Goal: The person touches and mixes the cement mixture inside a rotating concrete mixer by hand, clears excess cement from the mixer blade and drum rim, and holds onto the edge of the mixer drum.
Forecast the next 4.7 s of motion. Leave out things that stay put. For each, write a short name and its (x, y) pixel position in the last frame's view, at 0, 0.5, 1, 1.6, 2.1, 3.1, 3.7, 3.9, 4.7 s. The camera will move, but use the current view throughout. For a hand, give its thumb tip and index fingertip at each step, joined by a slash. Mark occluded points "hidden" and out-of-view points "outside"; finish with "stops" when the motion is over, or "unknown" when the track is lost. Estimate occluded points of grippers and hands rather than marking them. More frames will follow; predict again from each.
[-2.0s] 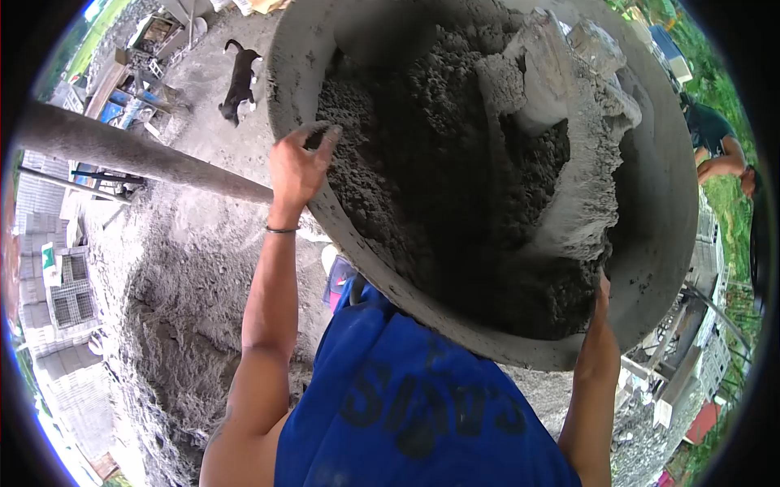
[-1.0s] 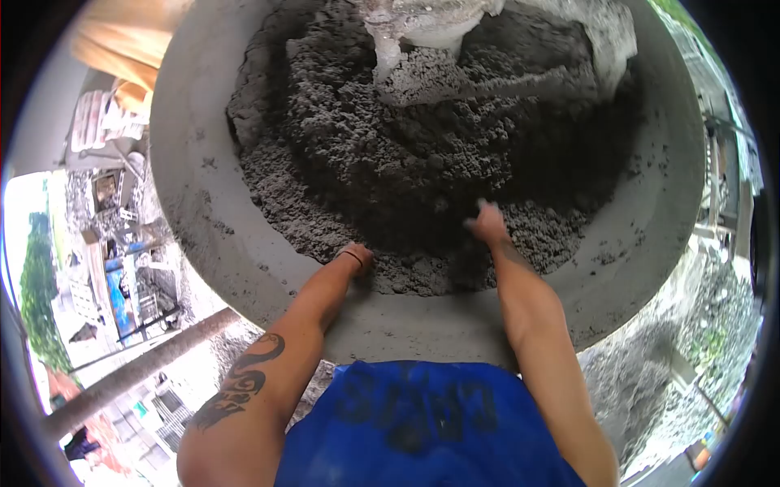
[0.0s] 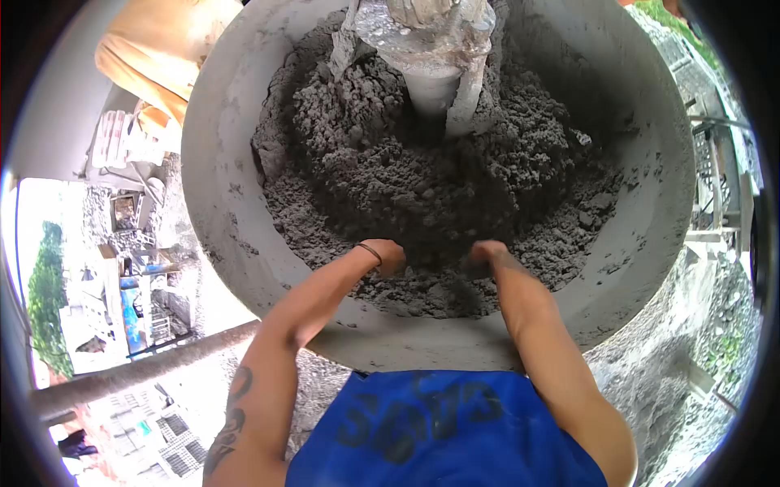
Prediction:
gray lump of cement: hidden (385, 288) (328, 319) (316, 312) (338, 305) hidden hidden (304, 323) (309, 316)
left hand: (386, 268)/(395, 259) (371, 293)/(387, 278) (339, 322)/(332, 298) (327, 308)/(317, 291) (341, 313)/(340, 293) (396, 307)/(388, 295) (381, 310)/(376, 272) (318, 315)/(308, 306) (324, 313)/(312, 308)
right hand: (470, 274)/(477, 271) (564, 187)/(567, 171) (633, 234)/(638, 223) (612, 241)/(613, 234) (613, 237)/(614, 232) (615, 237)/(616, 229) (489, 66)/(504, 66) (521, 56)/(535, 61) (522, 147)/(534, 147)

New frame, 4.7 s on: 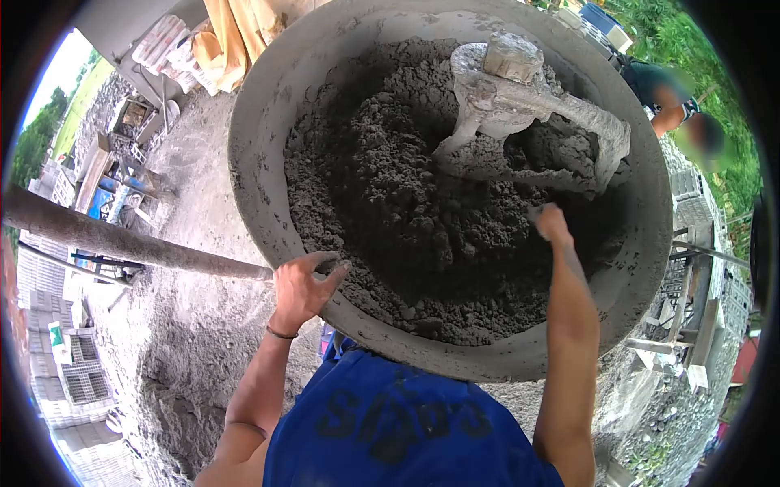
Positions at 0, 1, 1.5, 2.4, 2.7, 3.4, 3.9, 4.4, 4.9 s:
gray lump of cement: (325, 267) (323, 264) (325, 262) (320, 261) (360, 266) (461, 276) (455, 284) hidden hidden
left hand: (342, 268)/(330, 261) (340, 260)/(329, 255) (341, 262)/(331, 255) (337, 256)/(325, 253) (343, 268)/(330, 259) (445, 287)/(455, 261) (440, 294)/(440, 268) (436, 310)/(433, 269) (380, 277)/(377, 245)
right hand: (533, 209)/(542, 213) (422, 281)/(426, 271) (415, 311)/(419, 303) (412, 312)/(415, 309) (419, 266)/(423, 270) (459, 255)/(448, 266) (457, 290)/(442, 272) (684, 427)/(701, 395) (670, 329)/(662, 319)

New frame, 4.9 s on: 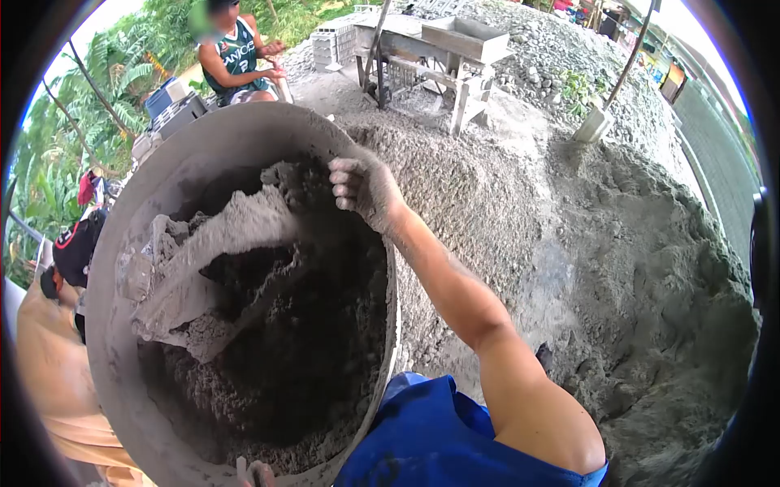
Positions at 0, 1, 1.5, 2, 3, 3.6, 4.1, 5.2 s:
left hand: (262, 467)/(241, 459) outside outside outside outside stops
right hand: (353, 150)/(337, 167) (337, 271)/(341, 260) (333, 266)/(338, 261) (336, 260)/(340, 255) (332, 260)/(337, 254) stops

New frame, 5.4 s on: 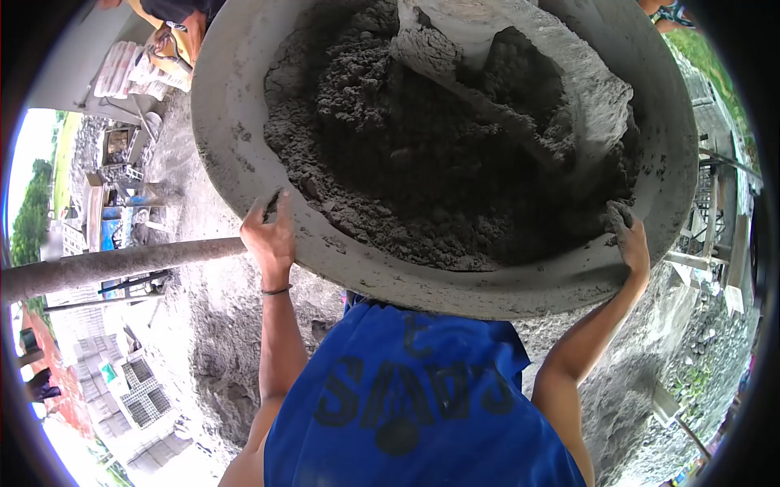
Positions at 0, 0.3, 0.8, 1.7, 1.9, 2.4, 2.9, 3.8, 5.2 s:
small dark lump of cement: hidden hidden hidden hidden hidden (397, 220) (418, 211) hidden hidden
right hand: (612, 210)/(610, 201) (611, 210)/(610, 204) (589, 211)/(591, 200) (426, 218)/(437, 213) (431, 225)/(434, 223) (390, 213)/(385, 219) (433, 228)/(427, 221) (666, 243)/(668, 239) (661, 230)/(664, 228)

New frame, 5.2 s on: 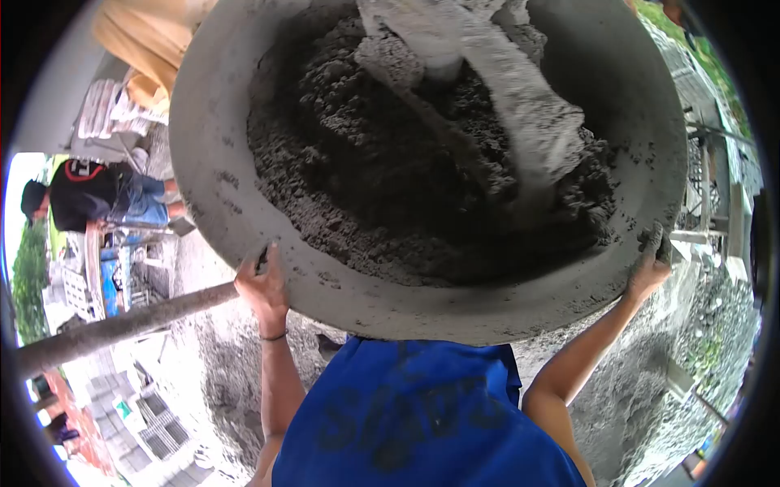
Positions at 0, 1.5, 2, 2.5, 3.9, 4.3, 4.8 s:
left hand: (272, 247)/(264, 242) (269, 244)/(260, 241) (267, 247)/(260, 245) (266, 246)/(261, 243) (268, 243)/(262, 242) (268, 243)/(262, 241) (232, 265)/(260, 254)

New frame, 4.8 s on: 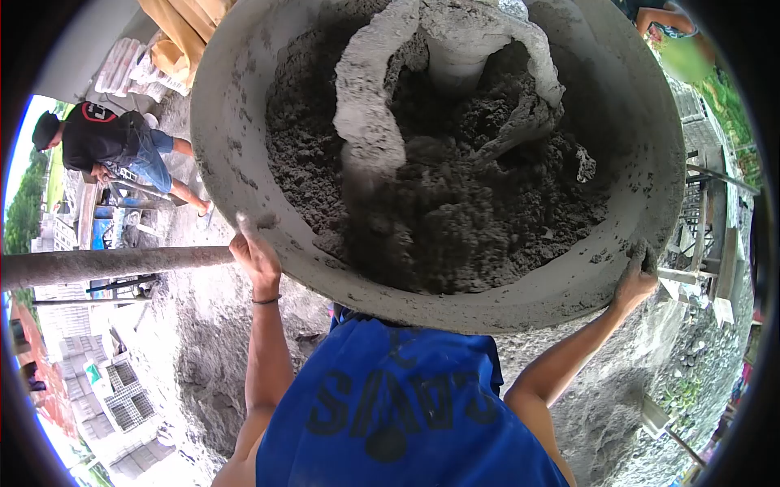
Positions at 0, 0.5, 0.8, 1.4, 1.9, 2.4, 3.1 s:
left hand: (235, 219)/(263, 216) (250, 205)/(271, 207) (250, 206)/(269, 224) (255, 205)/(268, 205) stops

